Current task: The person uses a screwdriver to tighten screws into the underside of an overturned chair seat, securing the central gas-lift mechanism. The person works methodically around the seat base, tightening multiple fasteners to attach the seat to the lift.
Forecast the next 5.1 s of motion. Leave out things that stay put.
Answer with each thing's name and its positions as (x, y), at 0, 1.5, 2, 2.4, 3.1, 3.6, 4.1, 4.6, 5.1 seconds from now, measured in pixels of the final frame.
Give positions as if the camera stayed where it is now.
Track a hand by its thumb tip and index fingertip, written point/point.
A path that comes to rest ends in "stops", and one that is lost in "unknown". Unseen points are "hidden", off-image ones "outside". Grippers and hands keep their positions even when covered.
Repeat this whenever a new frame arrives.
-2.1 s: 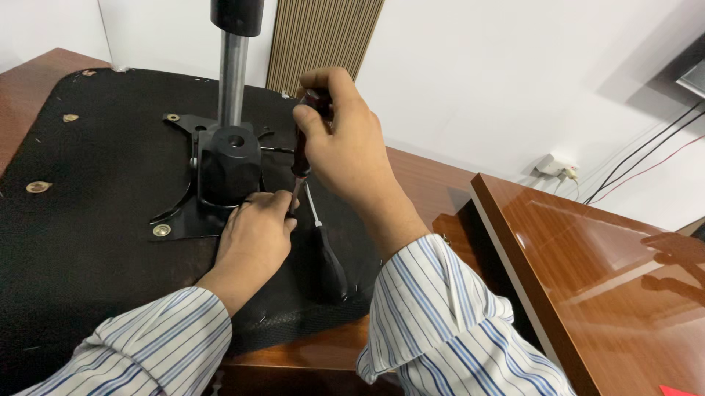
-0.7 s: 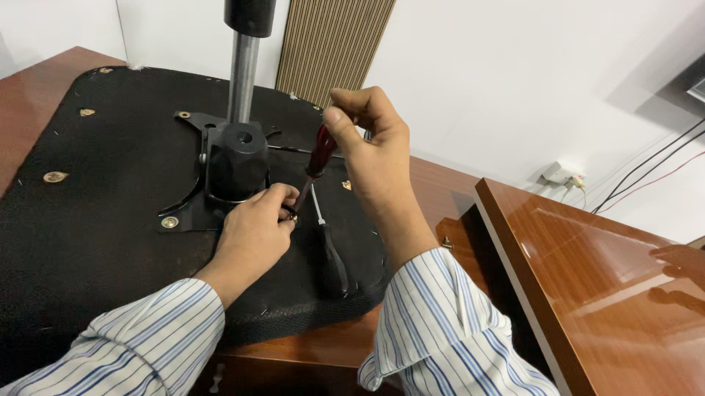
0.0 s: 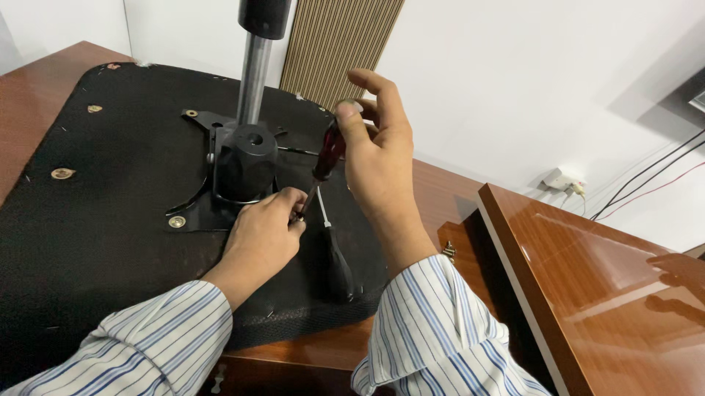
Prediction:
left hand: (302, 224)/(302, 204) (295, 217)/(302, 205) (291, 216)/(304, 200) stops
right hand: (346, 110)/(352, 85) (362, 116)/(362, 105) (350, 132)/(349, 101) (353, 119)/(361, 108) (343, 120)/(369, 107) (353, 113)/(363, 109) (367, 105)/(358, 100) (361, 115)/(361, 106) (366, 117)/(371, 102)

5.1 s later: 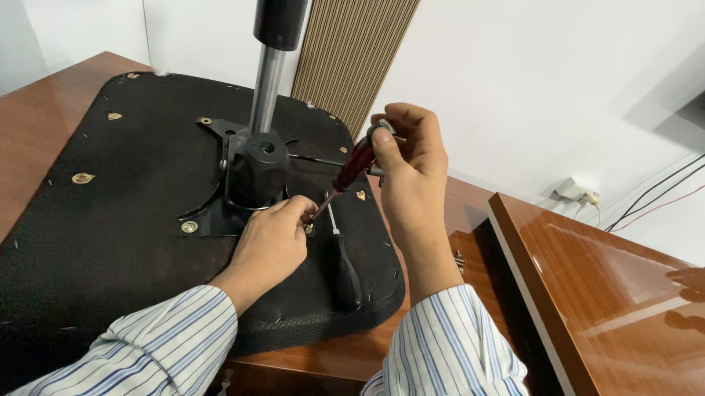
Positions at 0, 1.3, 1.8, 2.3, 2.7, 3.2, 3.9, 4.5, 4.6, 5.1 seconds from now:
left hand: (299, 223)/(312, 210) (318, 222)/(313, 215) (314, 223)/(313, 213) (316, 223)/(314, 216) (318, 223)/(315, 216) (320, 224)/(316, 216) (319, 224)/(317, 214) (321, 221)/(318, 214) stops
right hand: (380, 129)/(384, 114) (363, 126)/(376, 123) (355, 130)/(362, 114) (373, 131)/(375, 122) (383, 129)/(387, 124) (382, 129)/(382, 120) (361, 127)/(366, 125) (369, 134)/(374, 129) (357, 142)/(373, 129) (335, 137)/(355, 122)

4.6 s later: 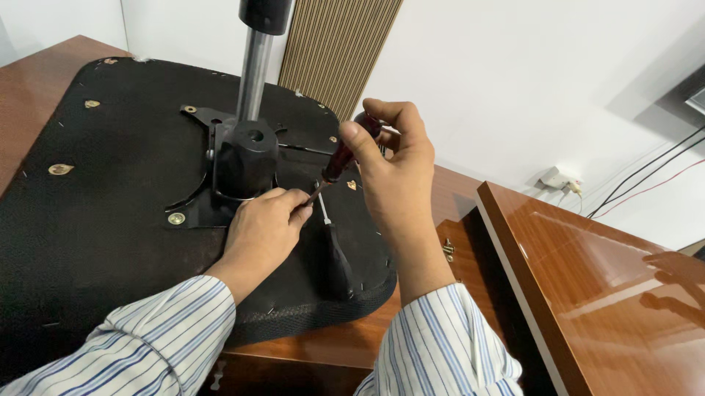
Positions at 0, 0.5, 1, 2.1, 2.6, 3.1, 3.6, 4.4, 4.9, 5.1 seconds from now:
left hand: (310, 208)/(306, 202) (310, 207)/(303, 203) (302, 216)/(304, 204) (302, 216)/(305, 203) (306, 215)/(303, 204) (306, 213)/(304, 204) (305, 211)/(304, 201) (291, 344)/(304, 307) (224, 352)/(250, 310) (201, 359)/(230, 312)
right hand: (346, 127)/(362, 113) (322, 122)/(343, 105) (354, 117)/(365, 100) (369, 114)/(372, 100) (357, 116)/(356, 101) (360, 114)/(366, 98) (348, 116)/(362, 96) (372, 112)/(379, 101) stops

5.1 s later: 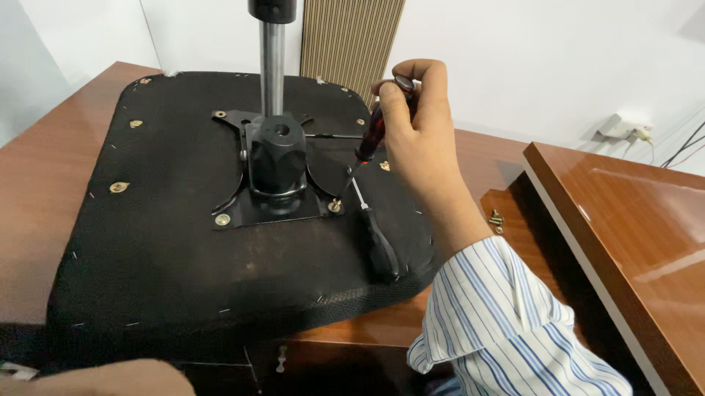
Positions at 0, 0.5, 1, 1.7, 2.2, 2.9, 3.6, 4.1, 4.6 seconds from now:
red-handled screwdriver: (370, 143) (363, 146) (351, 141) (357, 138) (363, 142) (361, 143) (365, 142) (365, 141) (357, 143)
left hand: (254, 346)/(276, 302) (261, 377)/(281, 328) (238, 339)/(288, 289) (315, 225)/(315, 193) (317, 224)/(325, 208) (317, 224)/(324, 210) (315, 222)/(321, 203) (314, 225)/(318, 195) (331, 217)/(322, 204)
right hand: (387, 87)/(399, 73) (369, 89)/(380, 71) (348, 94)/(368, 73) (370, 86)/(373, 59) (382, 80)/(385, 79) (375, 86)/(378, 81) (372, 83)/(382, 76) (380, 83)/(380, 79) (371, 85)/(368, 67)

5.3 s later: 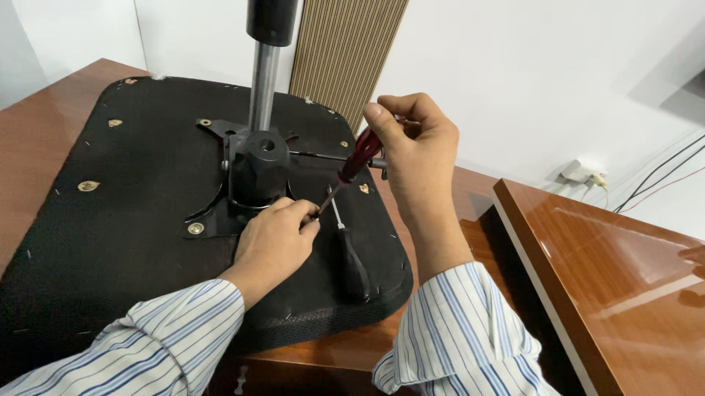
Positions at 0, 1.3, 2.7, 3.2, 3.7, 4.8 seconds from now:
right hand: (373, 113)/(378, 115) (372, 111)/(375, 107) (365, 103)/(366, 98) (368, 115)/(374, 104) (375, 119)/(382, 98) (380, 106)/(381, 103)

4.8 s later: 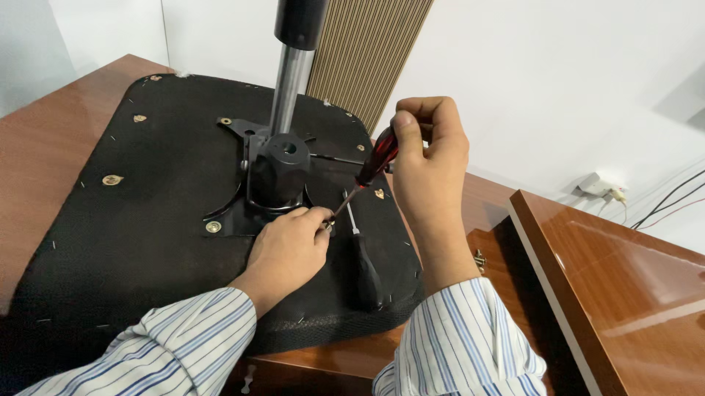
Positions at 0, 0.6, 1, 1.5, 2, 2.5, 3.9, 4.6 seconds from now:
right hand: (402, 114)/(402, 111) (415, 113)/(408, 111) (402, 115)/(405, 112) (396, 117)/(401, 112) (386, 115)/(399, 111) (391, 108)/(403, 110) (403, 108)/(402, 105) (386, 111)/(393, 119)

